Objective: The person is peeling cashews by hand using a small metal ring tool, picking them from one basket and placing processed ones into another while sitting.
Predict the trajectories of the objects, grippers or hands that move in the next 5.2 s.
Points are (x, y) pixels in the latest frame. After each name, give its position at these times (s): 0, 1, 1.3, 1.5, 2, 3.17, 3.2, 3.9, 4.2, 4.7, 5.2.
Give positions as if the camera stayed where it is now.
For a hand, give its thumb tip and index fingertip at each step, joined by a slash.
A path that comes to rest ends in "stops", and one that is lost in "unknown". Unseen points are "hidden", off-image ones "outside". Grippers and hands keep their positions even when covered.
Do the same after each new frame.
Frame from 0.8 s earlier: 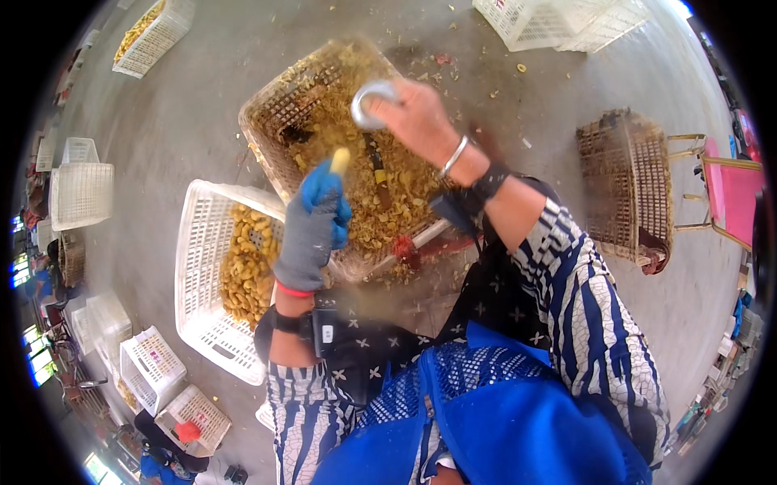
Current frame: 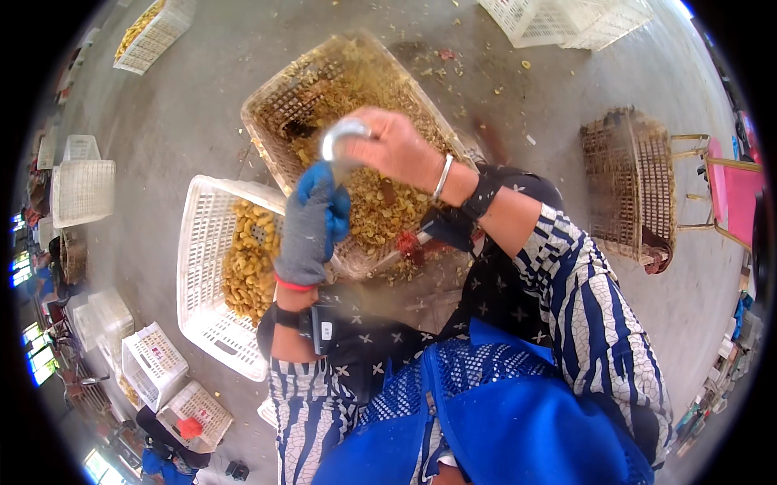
round metal ring peeler: (345, 141) (367, 98) (347, 130) (348, 122) (374, 99) (354, 119) (363, 111) (378, 126) (313, 129) (316, 149) (348, 129)
small yellow ginger-like piece: hidden (327, 168) (338, 165) (329, 165) (333, 161) (327, 163) (325, 166) (306, 167) (298, 170) (302, 190) (304, 169)
left hand: (327, 173)/(341, 162) (306, 169)/(331, 165) (322, 168)/(344, 170) (312, 168)/(334, 164) (314, 171)/(339, 156) (307, 170)/(338, 158) (309, 172)/(335, 157) (286, 177)/(311, 151) (285, 182)/(298, 155) (288, 195)/(313, 175) (294, 181)/(314, 156)
right hand: (342, 140)/(339, 139) (360, 106)/(354, 107) (338, 133)/(336, 130) (340, 124)/(333, 122) (361, 102)/(360, 106) (355, 110)/(347, 110) (358, 106)/(352, 108) (372, 124)/(371, 125) (305, 123)/(298, 125) (308, 149)/(303, 153) (339, 126)/(328, 126)

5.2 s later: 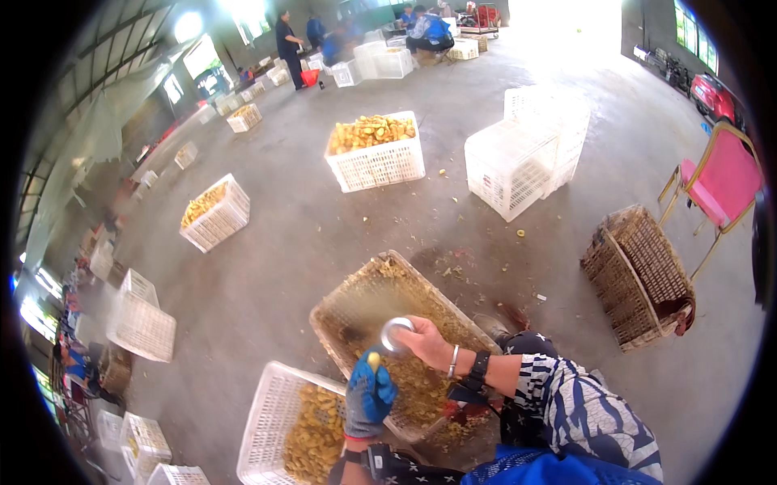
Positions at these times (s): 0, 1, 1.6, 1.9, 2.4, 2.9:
round metal ring peeler: (398, 335) (386, 360) (413, 362) (422, 363) (422, 392) (439, 386)
small yellow ginger-like piece: (374, 360) hidden (368, 378) (365, 373) (372, 366) (379, 359)
knife with yellow-banded handle: hidden hidden (442, 346) (418, 343) (390, 364) (427, 359)
left hand: (369, 366)/(379, 352) (367, 369)/(363, 356) (363, 372)/(369, 365) (368, 377)/(366, 366) (377, 376)/(375, 365) (390, 357)/(391, 357)
right hand: (392, 333)/(385, 333) (385, 351)/(377, 358) (437, 366)/(444, 369) (417, 363)/(422, 360) (420, 394)/(417, 387) (433, 390)/(433, 386)

